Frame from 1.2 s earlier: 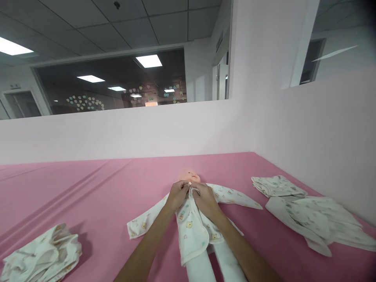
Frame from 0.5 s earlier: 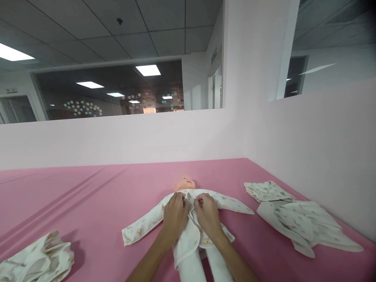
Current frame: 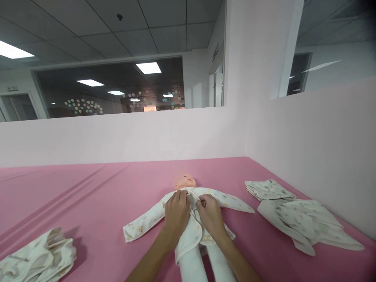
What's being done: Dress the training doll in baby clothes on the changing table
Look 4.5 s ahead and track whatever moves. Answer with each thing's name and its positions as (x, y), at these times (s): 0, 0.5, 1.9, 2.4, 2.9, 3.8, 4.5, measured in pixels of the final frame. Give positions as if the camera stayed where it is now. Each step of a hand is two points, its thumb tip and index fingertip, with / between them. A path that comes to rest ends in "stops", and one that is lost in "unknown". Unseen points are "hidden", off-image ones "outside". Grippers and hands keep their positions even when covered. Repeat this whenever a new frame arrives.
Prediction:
left hand: (185, 197)/(188, 198) (186, 198)/(190, 197) (188, 201)/(192, 199) (188, 201)/(192, 204) (188, 204)/(191, 205) (189, 197)/(188, 193) (188, 195)/(185, 190)
right hand: (200, 202)/(198, 205) (201, 196)/(197, 200) (198, 197)/(194, 201) (198, 198)/(194, 201) (197, 203)/(192, 199) (197, 208)/(190, 199) (195, 208)/(190, 197)

